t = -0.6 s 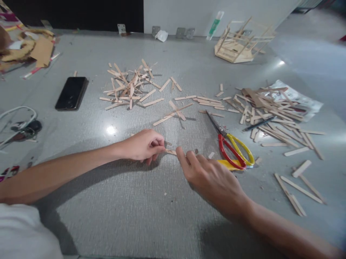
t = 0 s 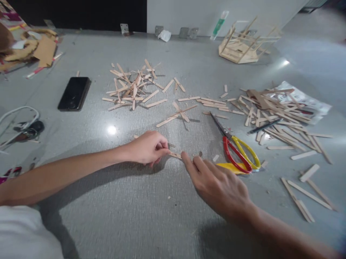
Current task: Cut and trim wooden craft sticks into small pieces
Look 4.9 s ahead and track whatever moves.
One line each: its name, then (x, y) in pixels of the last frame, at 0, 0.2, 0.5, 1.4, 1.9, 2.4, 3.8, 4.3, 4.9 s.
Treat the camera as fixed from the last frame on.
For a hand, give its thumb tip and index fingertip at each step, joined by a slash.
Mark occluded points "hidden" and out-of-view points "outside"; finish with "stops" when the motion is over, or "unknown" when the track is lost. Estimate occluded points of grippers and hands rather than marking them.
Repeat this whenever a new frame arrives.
wooden craft stick: (175, 155) (175, 152) (173, 155) (173, 155) (172, 155) (172, 154) (171, 155) (185, 137) (214, 171)
slim metal craft knife: hidden (189, 170) (178, 161) (179, 161) (178, 160) (176, 159) hidden (190, 141) (193, 148)
left hand: (172, 153)/(163, 159) (170, 151)/(162, 157) (171, 153)/(162, 158) (171, 154)/(161, 159) (171, 154)/(161, 159) (171, 154)/(162, 159) (172, 157)/(159, 160) (180, 143)/(172, 153) (181, 174)/(191, 164)
right hand: (202, 166)/(186, 156) (209, 166)/(190, 154) (196, 162)/(181, 153) (196, 163)/(181, 154) (195, 163)/(181, 154) (194, 164)/(183, 154) (195, 161)/(188, 162) (195, 148)/(195, 151) (217, 167)/(198, 163)

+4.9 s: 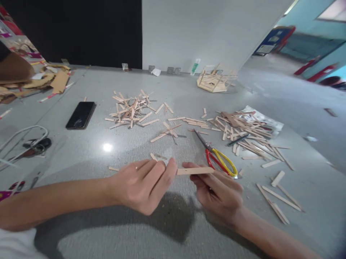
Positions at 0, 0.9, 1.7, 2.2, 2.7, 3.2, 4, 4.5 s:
wooden craft stick: (192, 171) (184, 164) (173, 155) (166, 157) (165, 156) (168, 153) (167, 153) (169, 156)
slim metal craft knife: (179, 158) (184, 168) (177, 156) hidden hidden hidden (196, 164) (179, 142)
left hand: (170, 176)/(176, 167) (168, 167)/(169, 163) (166, 153)/(161, 167) (161, 156)/(157, 168) (163, 156)/(156, 168) (165, 156)/(156, 168) (163, 155)/(158, 166) (171, 151)/(168, 166)
right hand: (197, 171)/(183, 168) (183, 169)/(181, 181) (190, 161)/(186, 166) (180, 163)/(176, 165) (180, 162)/(175, 164) (179, 160)/(176, 162) (209, 165)/(199, 163) (211, 145)/(205, 144)

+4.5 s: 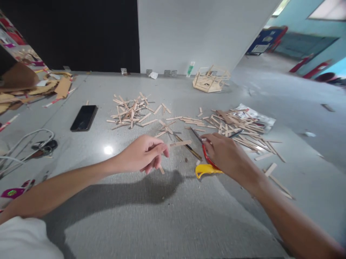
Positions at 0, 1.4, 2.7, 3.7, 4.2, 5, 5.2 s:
wooden craft stick: (161, 169) (166, 173) (167, 167) (171, 165) stops
yellow and black utility knife: (208, 170) (191, 156) (190, 155) (191, 154) (196, 156) (197, 163) (197, 162)
left hand: (169, 146)/(166, 160) (168, 168)/(157, 170) (163, 158)/(163, 162) (164, 158)/(162, 162) (159, 164)/(161, 165) (157, 166)/(158, 170) (156, 166)/(158, 171)
right hand: (206, 141)/(201, 141) (198, 135)/(201, 156) (198, 137)/(199, 158) (198, 137)/(197, 157) (184, 143)/(187, 162) (179, 150)/(186, 168) (180, 149)/(187, 168)

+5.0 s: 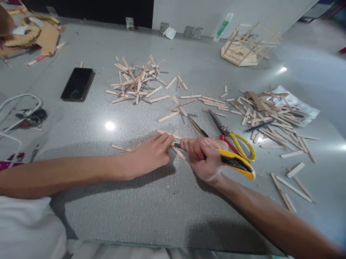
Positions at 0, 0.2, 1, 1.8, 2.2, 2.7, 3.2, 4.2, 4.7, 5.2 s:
wooden craft stick: (177, 151) (177, 151) (177, 151) (172, 156) (187, 136) (219, 157) (198, 153) (178, 158) stops
yellow and black utility knife: (222, 156) (222, 156) (218, 130) (229, 129) (290, 123) (251, 119) (248, 129) (235, 163) (243, 162) (233, 161)
left hand: (163, 151)/(163, 155) (162, 151)/(163, 156) (162, 149)/(165, 152) (156, 148)/(160, 151) (180, 143)/(175, 148) (203, 158)/(199, 154) (185, 151)/(185, 150) (177, 147)/(171, 155) (181, 152)/(170, 156) (183, 153)/(170, 156)
right hand: (200, 138)/(203, 160) (201, 137)/(204, 160) (200, 119)/(197, 127) (207, 122)/(211, 134) (258, 112)/(260, 118) (238, 120)/(244, 129) unknown

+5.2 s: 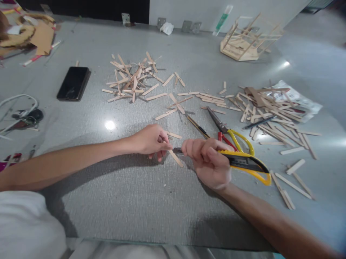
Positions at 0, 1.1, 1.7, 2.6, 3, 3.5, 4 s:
wooden craft stick: (175, 156) (174, 157) (175, 151) (233, 170) (233, 159) (233, 157) (223, 151)
yellow and black utility knife: (227, 158) (225, 167) (227, 173) (202, 176) (210, 170) (212, 173) (213, 171)
left hand: (180, 151)/(167, 154) (179, 151)/(167, 153) (177, 142)/(170, 150) (181, 211)/(201, 207) (191, 169)/(201, 161) (195, 174)/(208, 166) (187, 168)/(202, 165)
right hand: (204, 147)/(209, 165) (198, 158)/(210, 171) (200, 161)/(193, 154) (196, 175)/(188, 178) (205, 180)/(194, 183) (209, 172)/(202, 169) (211, 173)/(203, 170)

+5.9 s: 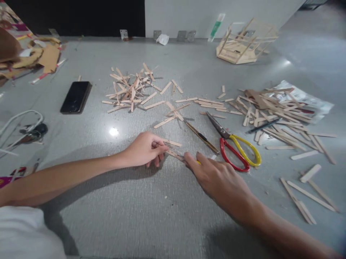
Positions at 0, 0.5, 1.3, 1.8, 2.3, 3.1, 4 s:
right hand: (203, 164)/(187, 159) (200, 164)/(187, 160) (200, 163)/(192, 165) (195, 162)/(191, 162) (188, 161)/(189, 162) (201, 164)/(192, 163) (195, 161)/(189, 160)

